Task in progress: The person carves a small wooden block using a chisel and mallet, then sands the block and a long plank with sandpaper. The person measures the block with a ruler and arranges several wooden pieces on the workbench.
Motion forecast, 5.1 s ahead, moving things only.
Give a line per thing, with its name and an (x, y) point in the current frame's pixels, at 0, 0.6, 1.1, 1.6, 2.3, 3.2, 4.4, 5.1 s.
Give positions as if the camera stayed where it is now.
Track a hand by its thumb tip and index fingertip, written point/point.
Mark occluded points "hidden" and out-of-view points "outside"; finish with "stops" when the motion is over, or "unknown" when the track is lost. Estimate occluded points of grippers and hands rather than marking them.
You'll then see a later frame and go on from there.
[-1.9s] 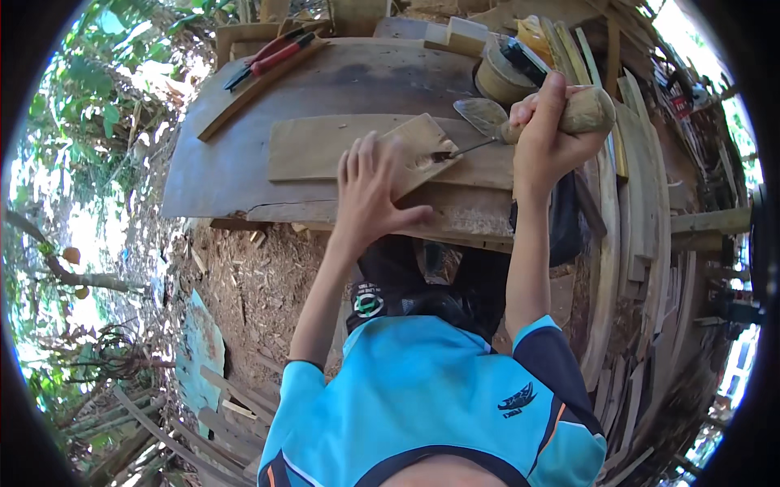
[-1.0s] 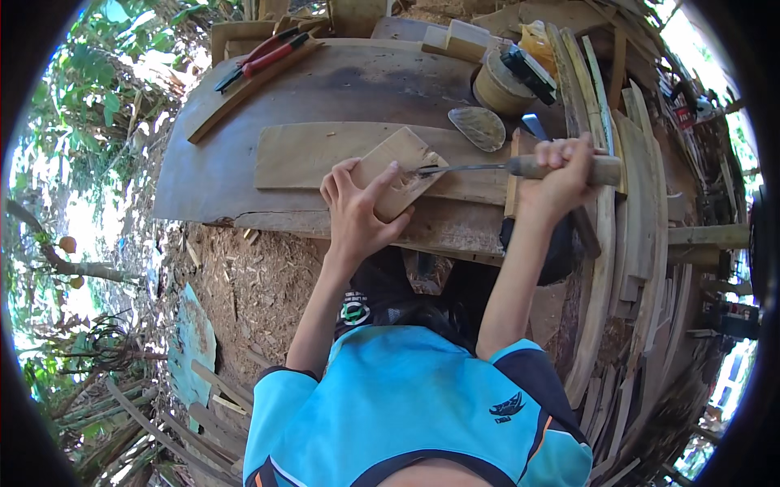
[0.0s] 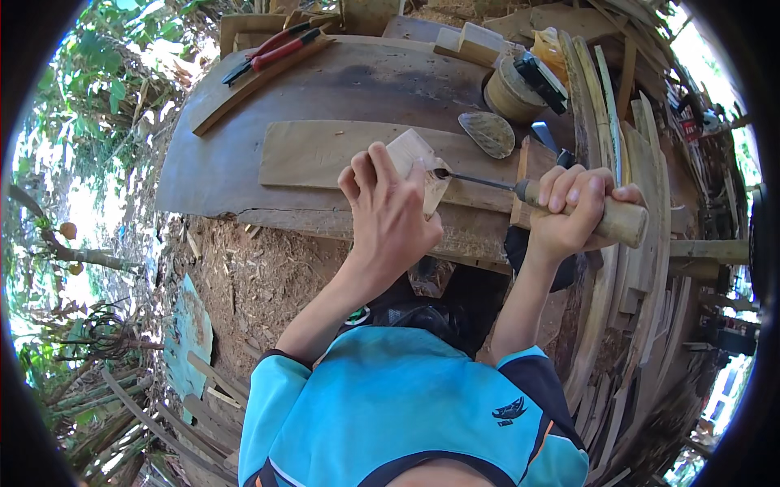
small carved wooden block: (413, 166) (413, 164) (411, 163) (402, 177) (409, 170) (392, 179) (416, 139) (417, 139)
narrow chisel with wooden handle: (542, 196) (544, 190) (527, 121) (550, 151) (536, 190) (520, 148) (508, 117) (514, 113)
left hand: (422, 211)/(414, 169) (420, 206)/(410, 171) (424, 212)/(419, 162) (415, 220)/(407, 173) (419, 222)/(417, 172) (401, 217)/(393, 173) (407, 132)/(404, 111) (429, 155)/(406, 113)
right hand: (593, 174)/(622, 182) (588, 174)/(615, 176) (544, 64)/(563, 76) (601, 109)/(611, 125) (582, 161)/(609, 167) (562, 112)/(567, 128) (551, 48)/(577, 53) (562, 45)/(581, 52)

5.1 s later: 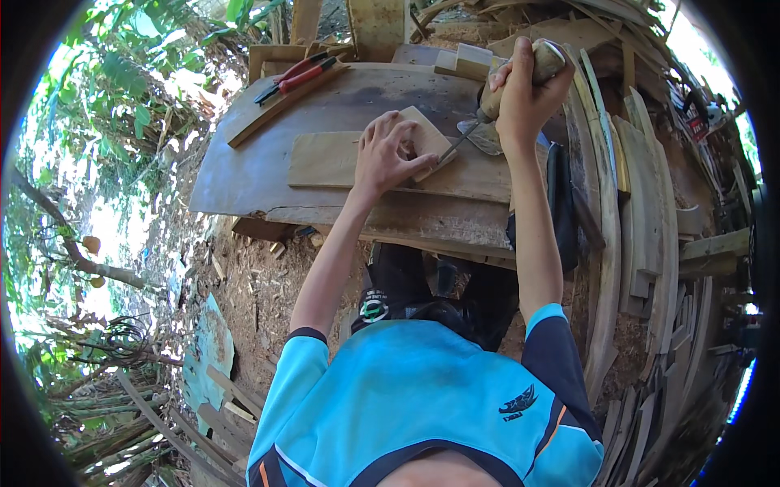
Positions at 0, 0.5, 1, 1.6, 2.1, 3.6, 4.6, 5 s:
narrow chisel with wooden handle: (491, 106) (477, 94) (489, 113) (486, 99) (479, 98) (388, 80) (420, 83) (444, 91)
rectangular wooden mallet block: hidden hidden (520, 185) (586, 110) (600, 53) (484, 177) (485, 178) (570, 87)
left hand: (434, 159)/(412, 125) (450, 108)/(445, 61) (486, 132)/(496, 120) (508, 111)/(500, 112) (496, 107)/(494, 107) (409, 65)/(400, 82) (446, 80)/(440, 92) (463, 93)/(460, 97)
right hand: (518, 42)/(538, 46) (465, 46)/(497, 34) (505, 172)/(526, 146) (625, 124)/(607, 100) (634, 33)/outside (487, 190)/(494, 160) (486, 192)/(494, 162) (574, 103)/(577, 69)

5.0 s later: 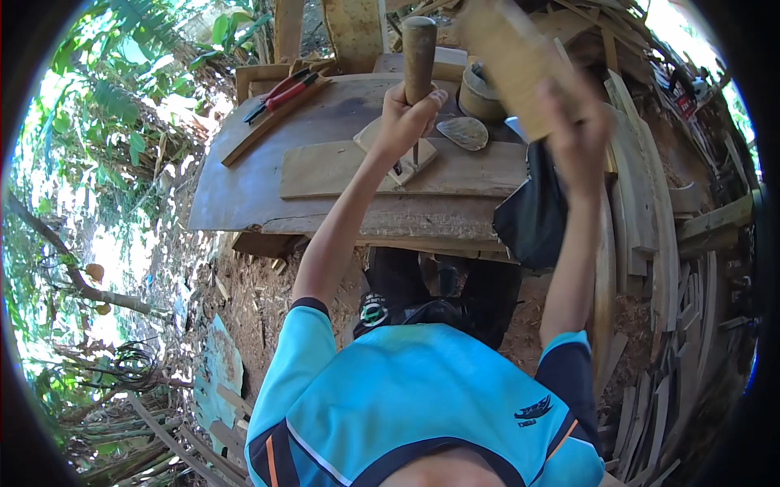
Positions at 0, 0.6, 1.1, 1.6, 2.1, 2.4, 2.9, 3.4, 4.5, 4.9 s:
narrow chisel with wooden handle: (417, 94) (436, 96) (352, 101) (383, 87) (398, 87) (401, 85) (420, 92) (421, 89) (321, 145) (325, 162)
rectangular wooden mallet block: (518, 67) (488, 130) (468, 168) (461, 166) (461, 167) (461, 168) (508, 75) hidden (503, 165) (518, 181)
worn oval sanding disc: (463, 133) (463, 133) (463, 133) (463, 133) (463, 133) (463, 133) (463, 133) (463, 133) (463, 133) (446, 110)
left hand: (434, 94)/(432, 97) (450, 99)/(444, 101) (366, 81)/(361, 96) (407, 77)/(401, 86) (420, 80)/(415, 86) (423, 78)/(417, 86) (440, 87)/(434, 94) (445, 86)/(440, 87) (335, 149)/(322, 146) (373, 127)/(365, 109)
right hand: (538, 86)/(537, 54) outside (482, 172)/(483, 142) (475, 176)/(475, 146) (474, 177)/(475, 147) (474, 178)/(475, 147) (537, 85)/(534, 60) unknown

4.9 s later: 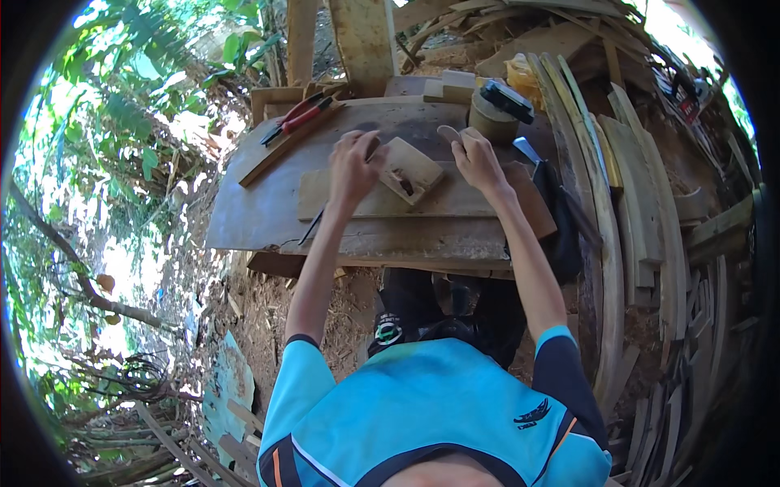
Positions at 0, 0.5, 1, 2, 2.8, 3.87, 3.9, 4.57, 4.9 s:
small carved wooden block: (408, 170) (399, 156) (406, 166) (400, 171) (407, 182) (409, 211) (408, 211) (408, 243) (394, 260)
narrow chisel with wooden handle: (339, 189) (310, 127) stops
worn oval sanding disc: (453, 136) (436, 175) (438, 201) (433, 202) (478, 211) (480, 218) stops
dark sandpaper sheet: (558, 237) (558, 237) (558, 237) (558, 237) (558, 237) (555, 220) (556, 220) (398, 184) (406, 206)
left hand: (384, 153)/(375, 135) (404, 153)/(407, 143) (407, 158)/(410, 145) (401, 163)/(409, 147) (414, 158)/(389, 135) (351, 214)/(391, 187) (357, 215)/(394, 187) (397, 251)/(394, 202) (419, 268)/(398, 211)
right hand: (449, 146)/(448, 139) (420, 198)/(415, 176) (441, 225)/(442, 208) (430, 206)/(432, 205) (479, 219)/(482, 217) (545, 235)/(554, 220) (548, 232)/(555, 219) (410, 236)/(403, 183) (417, 244)/(421, 185)

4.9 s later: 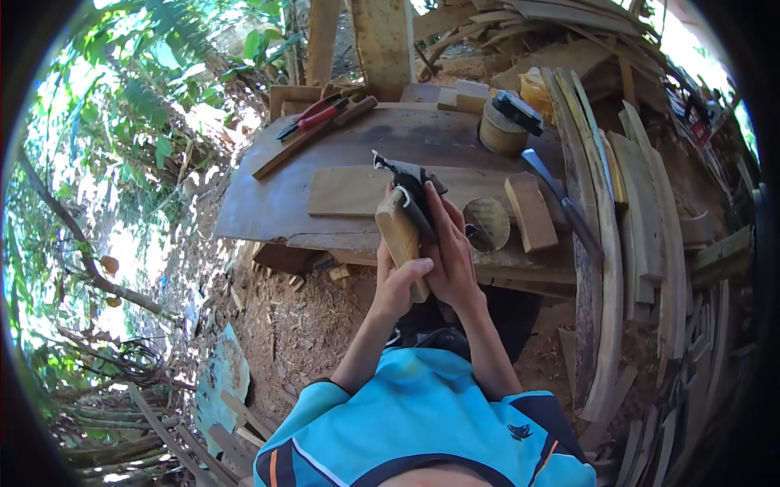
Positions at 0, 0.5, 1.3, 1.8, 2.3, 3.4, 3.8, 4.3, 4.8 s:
small carved wooden block: (401, 241) (397, 258) (372, 278) (353, 254) (334, 231) hidden hidden hidden hidden
dark sandpaper sheet: (417, 201) (408, 222) (359, 207) (392, 222) (365, 287) (375, 243) (386, 242) (364, 241) (371, 254)
left hand: (424, 264)/(409, 209) (414, 270)/(387, 209) (358, 279)/(360, 227) (378, 278)/(380, 230) (342, 253)/(344, 207) (344, 255)/(368, 209) (360, 260)/(380, 215) (341, 272)/(359, 231) (309, 250)/(336, 208)
right hand: (425, 241)/(433, 184) (421, 260)/(412, 201) (385, 274)/(364, 209) (404, 276)/(389, 216) (372, 328)/(362, 268) (364, 254)/(355, 204) (381, 236)/(382, 182) (355, 243)/(344, 195) (360, 282)/(350, 225)

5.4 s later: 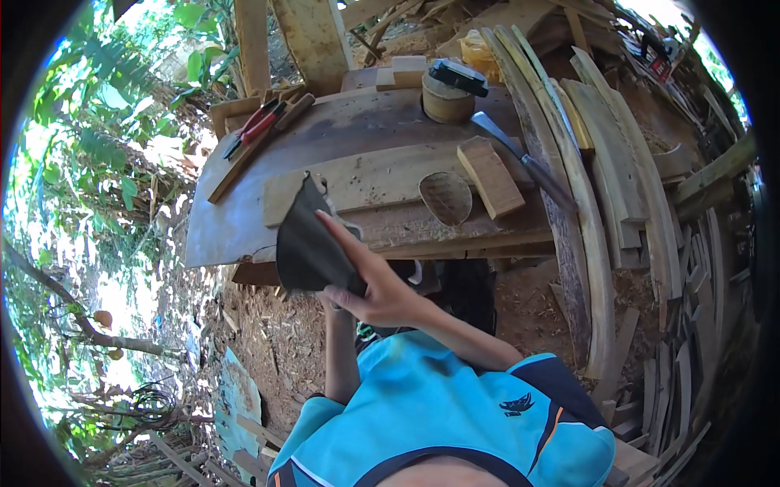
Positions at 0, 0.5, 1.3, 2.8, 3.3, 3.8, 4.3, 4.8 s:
small carved wooden block: hidden hidden hidden (308, 261) (330, 255) (404, 229) (412, 218) (371, 218)
dark sandpaper sheet: (314, 246) (314, 270) (318, 262) (435, 160) stops
long metal ruler: (551, 94) (551, 94) (551, 94) (560, 98) (576, 116) (568, 99) (420, 233) (600, 68)
left hand: (300, 261)/(312, 235) (315, 269)/(335, 238) (289, 271)/(312, 239) (285, 251)/(309, 240) (312, 244)/(335, 239) (380, 240)/(387, 226) (380, 218)/(393, 206) (313, 228)/(350, 204)
right hand: (329, 288)/(321, 214) (317, 295)/(299, 239) (312, 284)/(298, 219) (532, 105)/(535, 100) (573, 103)/(576, 107) (565, 134)/(568, 99) (452, 247)/(443, 221) (626, 121)/(620, 107)

